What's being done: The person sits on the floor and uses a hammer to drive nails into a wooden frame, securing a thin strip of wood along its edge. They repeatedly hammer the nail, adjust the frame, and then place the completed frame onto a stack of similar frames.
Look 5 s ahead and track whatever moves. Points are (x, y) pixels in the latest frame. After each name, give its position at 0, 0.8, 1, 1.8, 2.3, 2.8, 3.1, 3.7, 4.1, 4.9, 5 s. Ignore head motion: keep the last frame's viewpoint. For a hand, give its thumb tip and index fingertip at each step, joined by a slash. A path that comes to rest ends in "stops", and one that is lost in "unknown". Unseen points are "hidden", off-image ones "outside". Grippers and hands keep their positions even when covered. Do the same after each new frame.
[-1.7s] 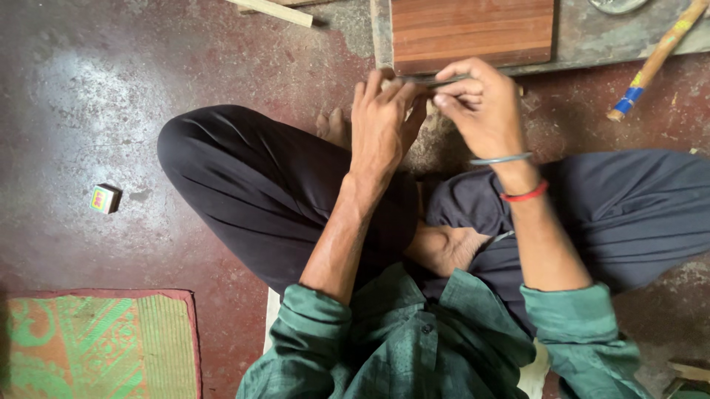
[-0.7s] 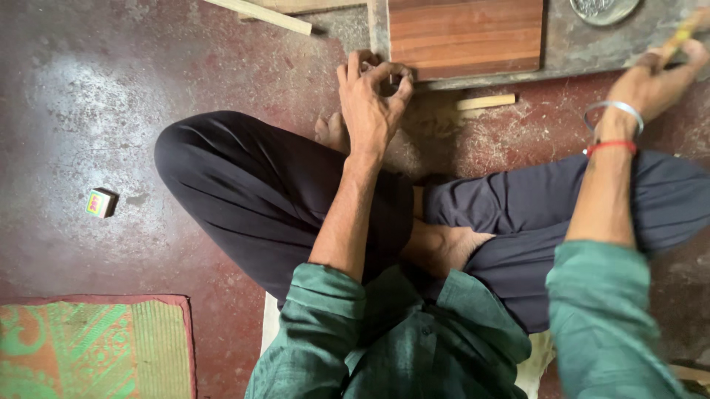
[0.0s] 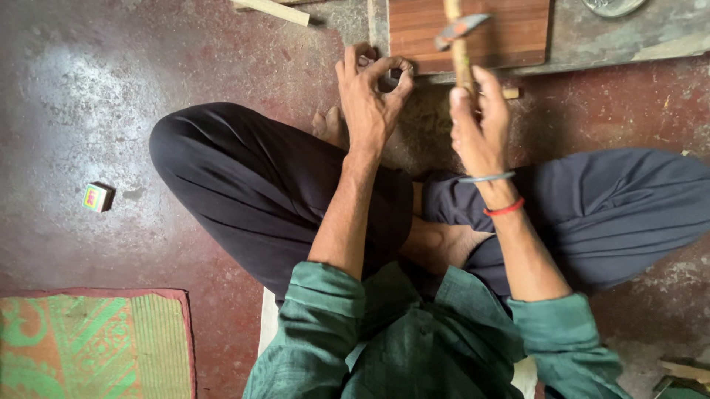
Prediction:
wooden-handled hammer with blue label: (463, 72) (437, 84) (433, 84) (450, 78) (437, 84) (441, 80) (438, 84) (457, 80) (454, 90) (417, 78) (434, 72)
left hand: (408, 72)/(400, 64) (411, 76)/(395, 63) (410, 74)/(397, 63) (408, 74)/(396, 64) (410, 75)/(399, 64) (409, 77)/(399, 68) (409, 77)/(399, 69) (408, 77)/(395, 69) (392, 46)/(357, 26) (398, 43)/(382, 24) (398, 43)/(379, 22)
right hand: (455, 90)/(461, 66) (436, 102)/(448, 63) (435, 102)/(446, 63) (446, 101)/(459, 65) (442, 106)/(453, 66) (444, 102)/(457, 64) (440, 104)/(451, 65) (458, 102)/(475, 67) (455, 103)/(469, 65) (430, 93)/(436, 55) (442, 90)/(452, 55)

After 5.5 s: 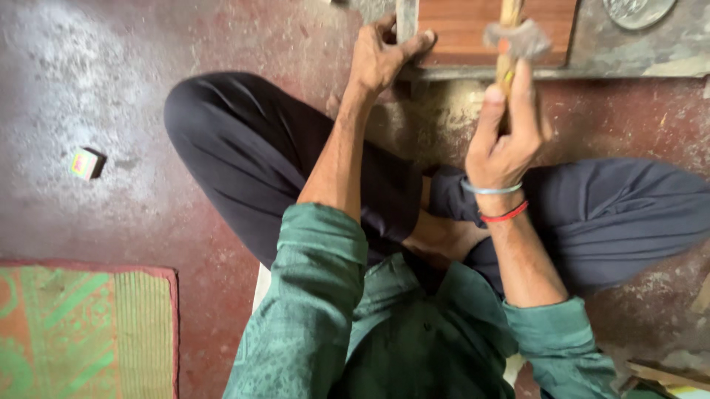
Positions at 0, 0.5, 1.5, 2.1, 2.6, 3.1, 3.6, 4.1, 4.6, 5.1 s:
wooden-handled hammer with blue label: (506, 73) (462, 100) (474, 98) (470, 88) (495, 73) (491, 69) (460, 83) (459, 77) (517, 99) (532, 85)
reddish-brown laminated wooden frame panel: (495, 31) (495, 31) (495, 31) (495, 31) (495, 31) (495, 31) (495, 31) (495, 31) (493, 25) (451, 9)
left hand: (426, 42)/(410, 24) (430, 39)/(410, 19) (430, 44)/(411, 22) (427, 45)/(413, 23) (430, 43)/(408, 19) (428, 41)/(409, 18) (427, 42)/(410, 18) (425, 41)/(411, 20) (429, 59)/(396, 23) (427, 99)/(411, 97)
right hand: (494, 92)/(517, 55) (462, 111)/(473, 85) (460, 105)/(442, 92) (473, 105)/(476, 79) (491, 86)/(500, 56) (487, 85)/(494, 56) (467, 84)/(470, 53) (459, 84)/(463, 57) (518, 108)/(528, 84) (513, 83)/(532, 68)

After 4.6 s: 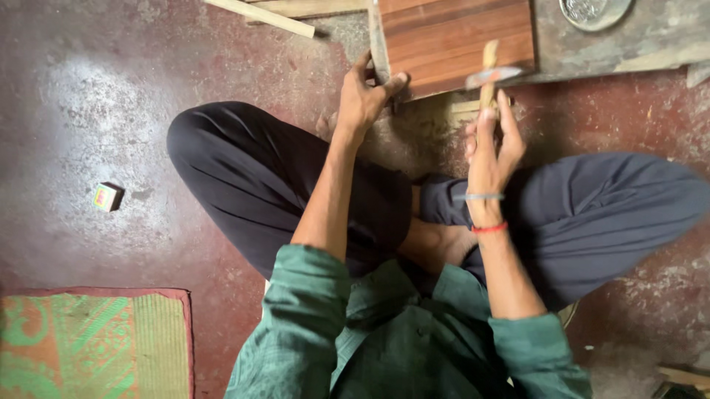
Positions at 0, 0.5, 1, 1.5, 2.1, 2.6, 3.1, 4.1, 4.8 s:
wooden-handled hammer with blue label: (486, 105) (504, 92) (504, 91) (493, 118) (475, 119) (484, 112) (471, 106) (482, 126) (498, 120)
reddish-brown laminated wooden frame panel: (457, 42) (425, 32) (393, 45) (400, 45) (405, 38) (406, 41) (396, 43) (403, 40) (448, 19)
left hand: (405, 78)/(375, 50) (407, 114)/(393, 114) (436, 116)/(432, 117) (438, 104)/(434, 104) (437, 98)/(435, 99) (434, 102)/(432, 98) (428, 102)/(426, 101) (426, 116)/(419, 113) (388, 85)/(364, 41)
right hand: (487, 114)/(495, 91) (485, 92)/(502, 76) (500, 82)/(501, 64) (486, 117)/(506, 94) (472, 122)/(485, 101) (472, 116)/(480, 97) (469, 111)/(482, 91) (479, 129)/(484, 109) (492, 123)/(508, 101)

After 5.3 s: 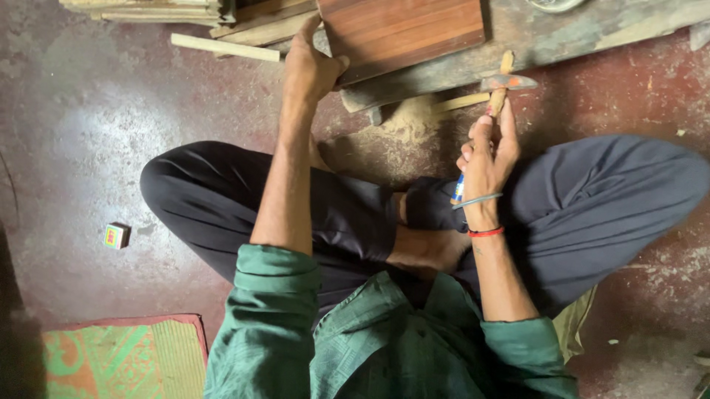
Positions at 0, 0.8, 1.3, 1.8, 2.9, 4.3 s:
wooden-handled hammer with blue label: (491, 113) (626, 110) hidden hidden (462, 186) (376, 76)
reddish-brown laminated wooden frame panel: (402, 29) (399, 29) (413, 33) (429, 40) (420, 42) (420, 42)
left hand: (343, 58)/(314, 12) (471, 56)/outside (339, 35)/(317, 3) (344, 37)/(324, 16) (427, 188)/(425, 175) (250, 70)/(261, 75)
right hand: (480, 115)/(493, 87) (614, 95)/(634, 89) unknown

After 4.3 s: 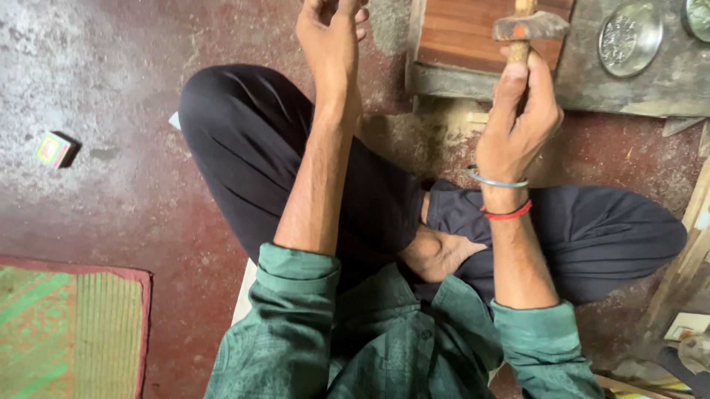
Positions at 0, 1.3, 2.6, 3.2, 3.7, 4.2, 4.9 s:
wooden-handled hammer with blue label: (517, 61) (552, 139) (551, 104) (544, 90) (539, 88) (530, 91) (533, 90)
left hand: outside (484, 60)/(483, 48) (506, 77)/(494, 70) stops
right hand: (508, 72)/(498, 68) (562, 133)/(539, 125) (554, 107)/(535, 97) (543, 85)/(538, 79) (544, 85)/(538, 78) (532, 93)/(526, 84) (544, 90)/(537, 82)

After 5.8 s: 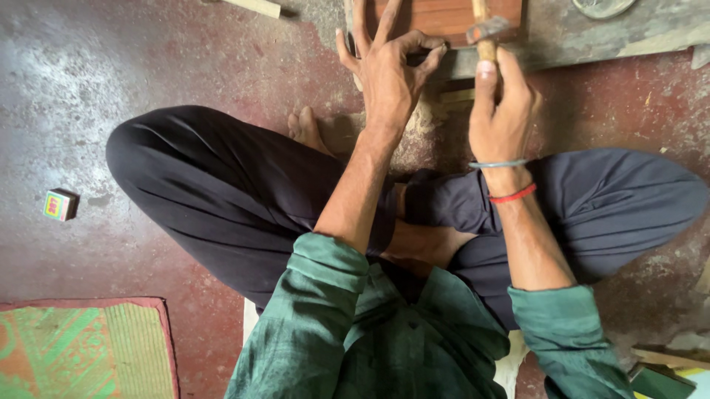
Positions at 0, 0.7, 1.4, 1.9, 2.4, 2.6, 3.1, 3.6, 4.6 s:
wooden-handled hammer with blue label: (488, 61) (461, 67) (479, 72) (463, 62) (494, 53) (461, 66) (492, 41) (551, 40) (565, 47)
left hand: (444, 53)/(433, 46) (409, 47)/(408, 36) stops
right hand: (485, 65)/(484, 50) (463, 58)/(465, 52) (472, 70)/(472, 61) (464, 64)/(466, 63) (490, 77)/(489, 67) (473, 64)/(475, 62) (488, 48)/(484, 50) (543, 52)/(527, 64) (514, 64)/(507, 62)

